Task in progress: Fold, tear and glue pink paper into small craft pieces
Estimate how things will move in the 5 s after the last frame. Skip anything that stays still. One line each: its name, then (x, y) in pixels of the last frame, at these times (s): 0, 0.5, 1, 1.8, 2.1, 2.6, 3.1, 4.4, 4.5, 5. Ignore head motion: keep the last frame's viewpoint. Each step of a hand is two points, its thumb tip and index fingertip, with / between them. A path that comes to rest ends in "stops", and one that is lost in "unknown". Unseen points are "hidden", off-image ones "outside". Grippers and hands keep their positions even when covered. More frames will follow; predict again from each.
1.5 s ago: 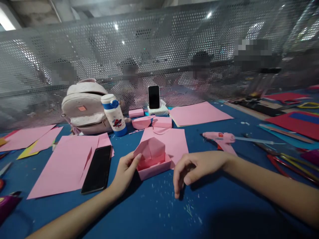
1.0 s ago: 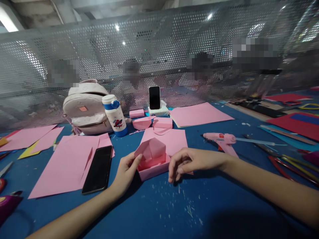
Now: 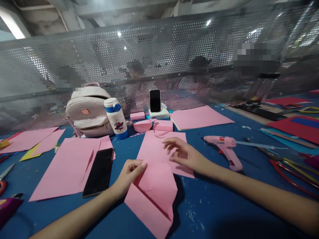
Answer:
pink paper box with flap: (153, 196) (156, 158) (160, 164) (158, 160) (157, 156) (156, 158) (156, 157) (156, 160) stops
left hand: (148, 161)/(138, 177) (147, 169)/(149, 151) (146, 166)/(150, 169) (145, 163)/(148, 166) (146, 160)/(144, 170) (153, 164)/(154, 166) (148, 158)/(143, 156) (151, 167)/(153, 161) stops
right hand: (169, 156)/(163, 144) (172, 161)/(168, 161) (172, 168)/(163, 169) (168, 159)/(162, 156) (168, 156)/(165, 142) (164, 159)/(163, 154) (169, 153)/(167, 154) (165, 164)/(160, 160) (164, 164)/(159, 159) (163, 164)/(158, 157)

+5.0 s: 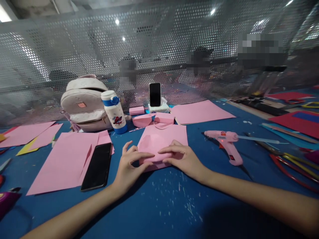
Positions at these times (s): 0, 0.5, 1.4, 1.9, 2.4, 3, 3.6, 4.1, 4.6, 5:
pink paper box with flap: (155, 155) (154, 154) (155, 154) (155, 155) (155, 149) (156, 147) (155, 149) (155, 151) stops
left hand: (153, 161)/(153, 155) (152, 161)/(153, 159) (147, 161)/(151, 156) (148, 162)/(150, 157) (148, 158)/(143, 139) (146, 158)/(142, 137) (148, 156)/(144, 139) (148, 150)/(145, 133) (152, 154)/(153, 150) (152, 154)/(152, 148)
right hand: (163, 159)/(158, 152) (162, 159)/(157, 153) (167, 158)/(162, 151) (167, 161)/(163, 154) (168, 156)/(161, 149) (168, 150)/(167, 136) (165, 151)/(166, 156) (167, 147)/(173, 146) (164, 154)/(161, 149) (165, 154)/(161, 150)

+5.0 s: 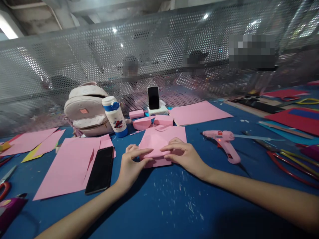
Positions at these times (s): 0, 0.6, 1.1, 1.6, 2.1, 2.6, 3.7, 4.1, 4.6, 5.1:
left hand: (152, 156)/(152, 149) (152, 157)/(152, 158) (151, 157)/(153, 162) (151, 159)/(151, 164) (149, 160)/(150, 164) (146, 158)/(148, 162) (147, 160)/(150, 166) (151, 163)/(153, 168) (149, 162)/(152, 168) (148, 162)/(150, 168)
right hand: (164, 155)/(161, 151) (165, 155)/(163, 157) (161, 157)/(162, 159) (163, 156)/(164, 159) (167, 151)/(168, 154) (168, 151)/(167, 153) (163, 155)/(164, 158) (161, 158)/(161, 160) (167, 152)/(168, 154) (170, 150)/(170, 150)

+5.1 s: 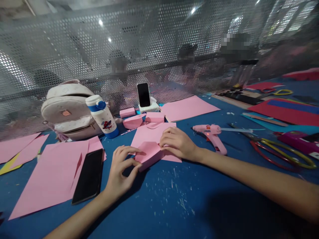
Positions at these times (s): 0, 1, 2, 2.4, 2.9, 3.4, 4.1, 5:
pink paper box with flap: (149, 155) (143, 158) (144, 165) (146, 165) (146, 162) (143, 157) (154, 156) (151, 163)
left hand: (139, 163)/(141, 168) (137, 148)/(134, 153) (140, 190)/(137, 139) (147, 189)/(131, 135) (152, 187)/(130, 136) (152, 179)/(127, 137) (152, 178)/(133, 142) (141, 169)/(148, 158)
right hand: (161, 148)/(161, 148) (159, 152)/(150, 144) (156, 152)/(148, 151) (157, 149)/(150, 146) (156, 153)/(150, 148) (155, 156)/(148, 139) (161, 173)/(150, 134) (165, 178)/(146, 147)

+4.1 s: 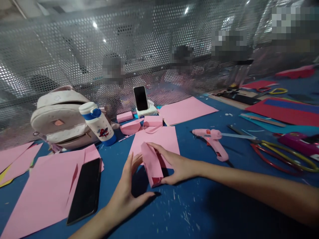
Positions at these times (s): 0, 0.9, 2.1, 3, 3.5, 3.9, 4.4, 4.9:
pink paper box with flap: (153, 165) (150, 174) (152, 173) (153, 192) (160, 200) (159, 199) (154, 192) (153, 194)
left hand: (152, 191)/(130, 153) (140, 180)/(147, 169) (140, 180)/(148, 165) (140, 170)/(138, 171) (143, 184)/(142, 188) (144, 178)/(142, 185) (142, 173)/(143, 177) (141, 171)/(142, 175)
right hand: (161, 184)/(148, 142) (165, 190)/(144, 156) (164, 194)/(145, 151) (156, 178)/(159, 178) (159, 178)/(163, 178) (157, 175)/(163, 174) (156, 170)/(158, 175) (158, 182)/(168, 173)

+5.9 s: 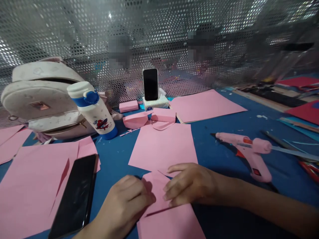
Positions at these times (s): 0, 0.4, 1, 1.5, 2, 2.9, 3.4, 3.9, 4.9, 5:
pink paper box with flap: (164, 209) (165, 213) (167, 223) (166, 226) (168, 228) (164, 219) (167, 228) (171, 231) (169, 204) (167, 195)
left hand: (152, 201)/(158, 201) (153, 200)/(163, 196) (159, 208)/(163, 206) (158, 209)/(162, 210) (157, 210)/(166, 211) (152, 196)/(147, 176) (154, 198)/(145, 191) (149, 201)/(149, 206) (141, 201)/(154, 205) (140, 193)/(153, 200)
right hand: (182, 204)/(170, 214) (175, 199)/(155, 202) (172, 196)/(150, 190) (166, 196)/(148, 188) (168, 197)/(153, 186) (168, 203)/(156, 175) (168, 200)/(169, 192) (171, 194)/(170, 196) (191, 195)/(167, 193) (189, 192)/(165, 190)

